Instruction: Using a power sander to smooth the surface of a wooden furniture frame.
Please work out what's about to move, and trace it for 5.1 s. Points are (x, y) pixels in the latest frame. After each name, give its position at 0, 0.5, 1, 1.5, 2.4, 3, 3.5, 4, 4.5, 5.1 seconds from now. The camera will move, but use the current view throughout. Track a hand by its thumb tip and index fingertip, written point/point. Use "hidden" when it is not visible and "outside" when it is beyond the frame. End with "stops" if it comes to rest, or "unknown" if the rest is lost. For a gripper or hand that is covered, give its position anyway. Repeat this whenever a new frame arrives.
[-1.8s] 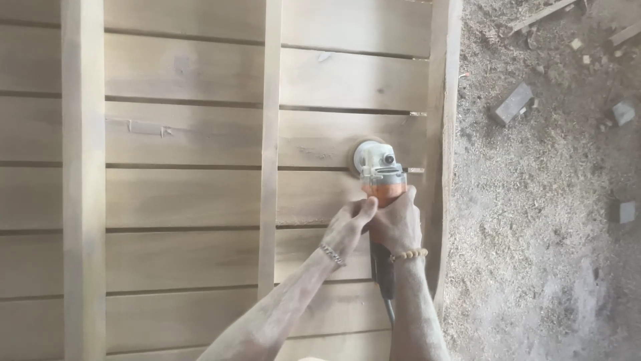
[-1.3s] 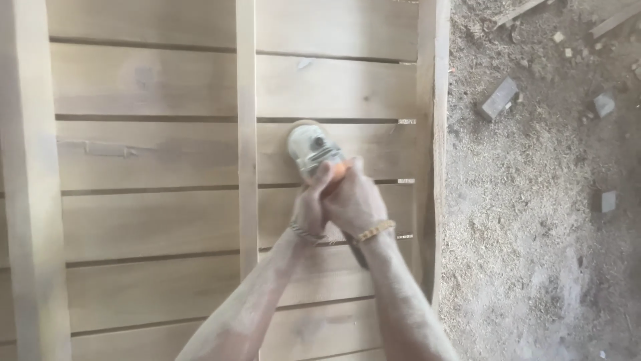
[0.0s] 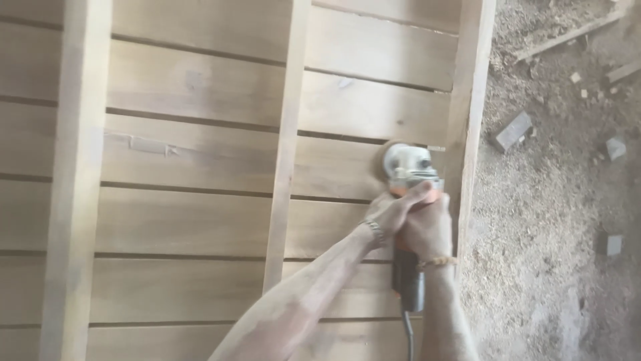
orange and silver angle grinder sander: (414, 191) (340, 179) (332, 203) (371, 228) (328, 232) (371, 207) (339, 211) (374, 214) (408, 209) (418, 193)
left hand: (424, 188)/(403, 195) (335, 175)/(350, 191) (329, 205)/(347, 211) (375, 212)/(377, 220) (338, 228)/(349, 226) (375, 204)/(371, 211) (340, 204)/(345, 203) (371, 210)/(362, 215) (407, 204)/(400, 207) (411, 186)/(405, 192)
right hand: (394, 199)/(404, 199) (315, 196)/(349, 194) (306, 220)/(340, 205) (348, 236)/(382, 233) (326, 240)/(355, 233) (357, 220)/(389, 213) (320, 219)/(357, 210) (351, 224)/(385, 220) (391, 225)/(415, 220) (398, 203)/(420, 206)

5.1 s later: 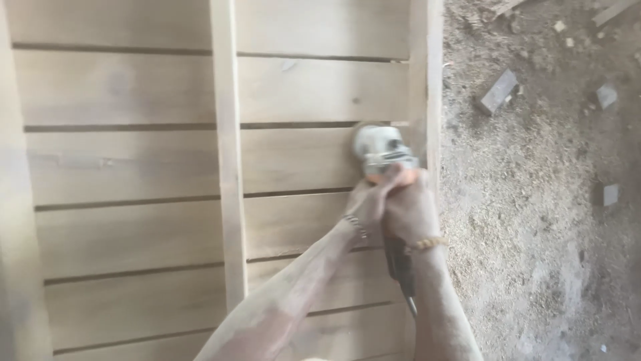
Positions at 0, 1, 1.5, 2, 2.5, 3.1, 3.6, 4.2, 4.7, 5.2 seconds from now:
orange and silver angle grinder sander: (393, 174) (390, 171) (386, 189) (358, 189) (380, 198) (394, 209) (348, 221) (346, 199) (402, 187) (369, 173)
left hand: (382, 168)/(381, 175) (397, 166)/(384, 183) (392, 187)/(381, 195) (367, 194)/(354, 197) (385, 191)/(373, 199) (404, 203)/(389, 211) (359, 219)/(350, 226) (347, 197)/(349, 198) (403, 177)/(386, 189) (368, 169)/(369, 162)
right hand: (371, 188)/(396, 188) (372, 184)/(395, 188) (369, 202)/(393, 200) (344, 206)/(378, 199) (361, 205)/(387, 200) (375, 223)/(406, 219) (338, 233)/(369, 228) (333, 210)/(366, 208) (380, 195)/(384, 192) (363, 195)/(368, 183)

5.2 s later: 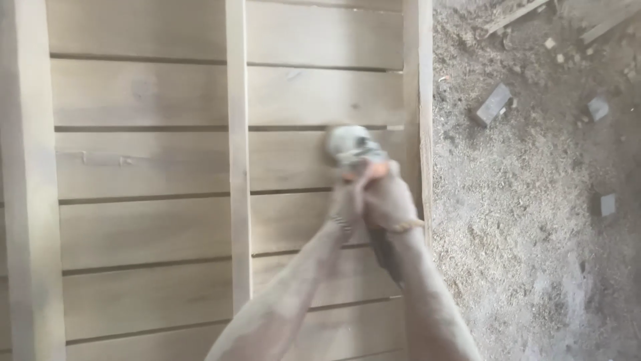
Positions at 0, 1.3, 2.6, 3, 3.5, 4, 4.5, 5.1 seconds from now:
orange and silver angle grinder sander: (365, 170) (348, 234) (298, 263) (328, 276) (298, 277) (350, 273) (386, 259) (298, 231)
left hand: (362, 166)/(364, 161) (339, 232)/(345, 227) (290, 264)/(309, 259) (328, 273)/(334, 270) (293, 273)/(311, 264) (351, 273)/(349, 273) (384, 257)/(375, 253) (306, 229)/(318, 225)
right hand: (359, 192)/(364, 181) (337, 249)/(365, 236) (281, 278)/(315, 270) (310, 285)/(345, 277) (295, 281)/(324, 266) (332, 279)/(362, 274) (362, 276)/(393, 265) (292, 238)/(320, 223)

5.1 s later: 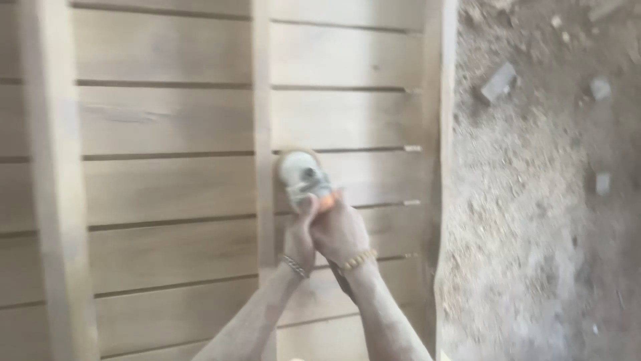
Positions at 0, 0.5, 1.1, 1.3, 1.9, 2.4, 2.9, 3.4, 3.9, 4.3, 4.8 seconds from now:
orange and silver angle grinder sander: (316, 202) (388, 206) (399, 224) (396, 227) (388, 239) (403, 209) (358, 221) (390, 229) (357, 236) (401, 230) (369, 243)
left hand: (323, 199)/(334, 197) (391, 204)/(380, 208) (406, 217)/(393, 223) (404, 219)/(388, 223) (396, 236)/(386, 237) (394, 211)/(389, 221) (356, 219)/(360, 219) (398, 227)/(386, 234) (358, 238)/(353, 237) (398, 229)/(390, 231) (363, 240)/(363, 232)
right hand: (311, 207)/(338, 193) (382, 214)/(404, 214) (385, 232)/(412, 234) (381, 228)/(407, 233) (375, 245)/(403, 246) (377, 226)/(407, 227) (353, 231)/(382, 219) (377, 241)/(411, 234) (351, 248)/(378, 236) (380, 244)/(406, 241) (359, 255)/(383, 244)

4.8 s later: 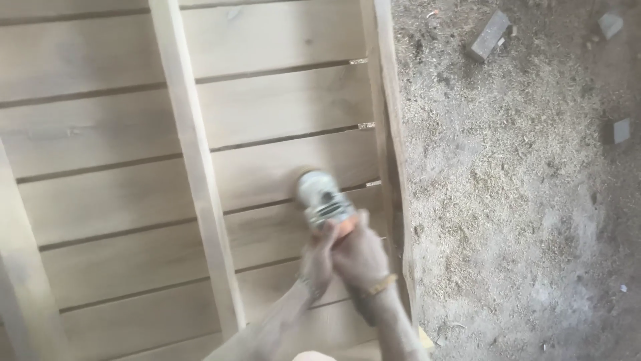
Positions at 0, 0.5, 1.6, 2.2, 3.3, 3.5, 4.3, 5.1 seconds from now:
orange and silver angle grinder sander: (335, 224) (298, 214) (330, 197) (283, 191) (346, 243) (317, 251) (326, 235) (278, 277)
left hand: (324, 221)/(332, 213) (291, 211)/(313, 202) (338, 198)/(346, 200) (271, 190)/(289, 180) (341, 245)/(350, 238) (336, 244)/(337, 240) (312, 235)/(332, 218) (270, 276)/(288, 262)
right hand: (322, 237)/(349, 223) (302, 224)/(329, 206) (335, 208)/(361, 197) (279, 208)/(307, 190) (320, 257)/(355, 239) (300, 255)/(330, 235) (313, 244)/(341, 230) (262, 288)/(295, 273)

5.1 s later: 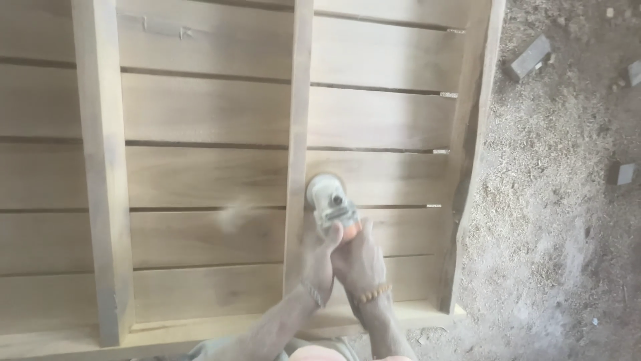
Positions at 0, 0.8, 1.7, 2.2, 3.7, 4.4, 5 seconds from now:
orange and silver angle grinder sander: (340, 228) (353, 227) (415, 213) (421, 208) (423, 215) (415, 224) (358, 222)
left hand: (338, 223)/(345, 218) (356, 227)/(361, 225) (418, 214)/(408, 213) (432, 201)/(422, 205) (435, 211)/(415, 217) (418, 223)/(405, 227) (363, 222)/(367, 220)
right hand: (326, 234)/(355, 227) (353, 230)/(379, 226) (398, 220)/(425, 218) (407, 212)/(435, 217) (408, 220)/(434, 226) (400, 228)/(425, 231) (366, 227)/(383, 218)

